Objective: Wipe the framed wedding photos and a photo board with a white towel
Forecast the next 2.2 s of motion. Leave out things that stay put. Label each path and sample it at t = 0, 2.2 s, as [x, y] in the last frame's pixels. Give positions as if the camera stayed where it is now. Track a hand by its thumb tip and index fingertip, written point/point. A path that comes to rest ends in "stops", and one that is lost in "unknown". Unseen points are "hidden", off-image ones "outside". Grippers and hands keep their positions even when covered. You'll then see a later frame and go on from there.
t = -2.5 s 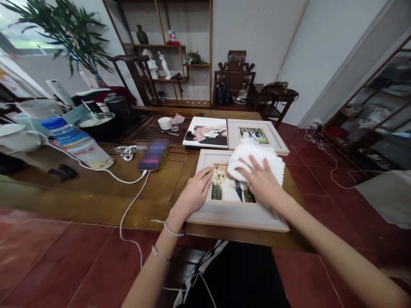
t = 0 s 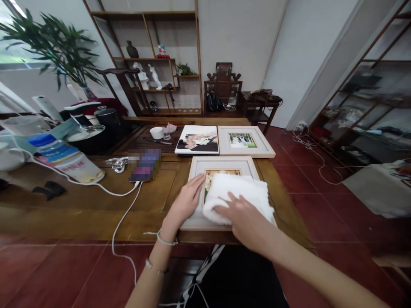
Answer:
white towel: [236, 198] [267, 228]
framed wedding photo with golden backdrop: [223, 188] [242, 165]
left hand: [202, 186]/[208, 176] [198, 162]/[204, 160]
right hand: [239, 219]/[215, 206] [301, 185]/[280, 183]

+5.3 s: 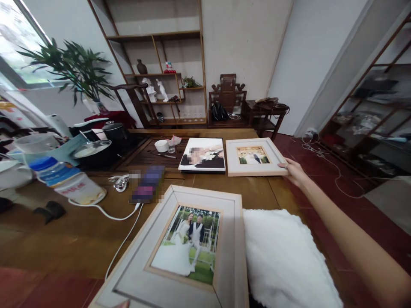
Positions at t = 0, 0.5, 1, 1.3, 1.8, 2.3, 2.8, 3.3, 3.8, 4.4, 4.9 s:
white towel: [286, 258] [286, 258] [283, 249] [282, 245] [280, 205] [275, 199] [270, 191] [277, 157] [259, 178] [268, 213] [263, 192]
framed wedding photo with green garden: hidden hidden hidden [194, 235] [223, 233] [235, 225] [236, 218] stops
right hand: [279, 158]/[278, 157] [272, 157]/[277, 151] outside/[268, 301] [277, 285]/[264, 275] [300, 242]/[288, 235] [284, 229]/[256, 211] [278, 219]/[253, 203] [284, 191]/[269, 179] [265, 199]/[244, 186] [283, 252]/[248, 223] [269, 218]/[244, 201]

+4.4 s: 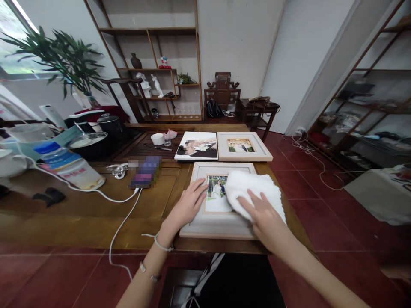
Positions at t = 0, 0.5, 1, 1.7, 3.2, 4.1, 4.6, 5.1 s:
white towel: [255, 196] [252, 180] [254, 190] [255, 217] [250, 166] [250, 169] [258, 220] [251, 169]
right hand: [264, 220]/[236, 199] [254, 196]/[234, 184] [259, 211]/[236, 192] [272, 247]/[231, 228] [253, 182]/[235, 170] [250, 185]/[232, 171] [272, 254]/[229, 235] [253, 186]/[235, 172]

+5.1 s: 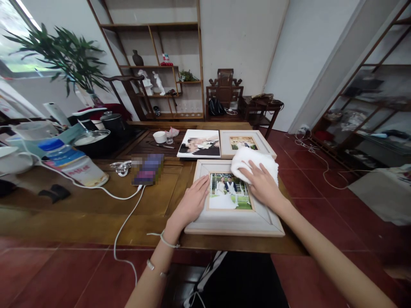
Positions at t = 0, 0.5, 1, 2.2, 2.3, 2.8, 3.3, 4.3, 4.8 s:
white towel: [254, 167] [256, 215] [249, 169] [248, 166] [248, 175] [244, 201] [241, 171] [251, 181] [253, 166]
right hand: [257, 184]/[239, 170] [266, 243]/[228, 227] [250, 186]/[230, 174] [250, 182]/[230, 171] [251, 193]/[228, 182] [253, 227]/[222, 213] [248, 183]/[224, 179] [266, 202]/[236, 187] [274, 186]/[248, 176]

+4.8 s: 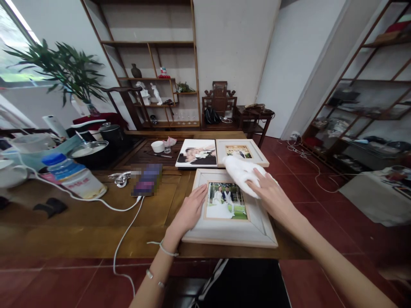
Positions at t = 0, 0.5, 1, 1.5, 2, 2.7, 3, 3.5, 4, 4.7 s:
white towel: [247, 175] [251, 217] [247, 180] [254, 212] [248, 185] [245, 174] [251, 201] [245, 179] [251, 225] [243, 201]
right hand: [266, 194]/[243, 185] [263, 235]/[232, 224] [254, 193]/[234, 184] [270, 235]/[237, 215] [251, 202]/[232, 190] [248, 188]/[231, 177] [256, 224]/[230, 209] [251, 196]/[232, 183] [257, 254]/[226, 232] [249, 223]/[224, 208]

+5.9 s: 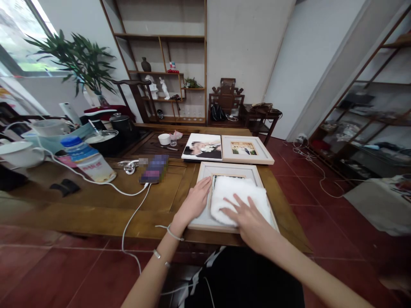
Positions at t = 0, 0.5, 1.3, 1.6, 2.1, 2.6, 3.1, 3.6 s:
white towel: [240, 201] [237, 193] [232, 178] [239, 208] [230, 200] [222, 170] [258, 167] [258, 205]
right hand: [250, 226]/[220, 209] [243, 213]/[218, 202] [235, 194]/[214, 186] [247, 232]/[217, 222] [235, 217]/[212, 214] [226, 184]/[209, 177] [264, 181]/[245, 171] [264, 227]/[237, 207]

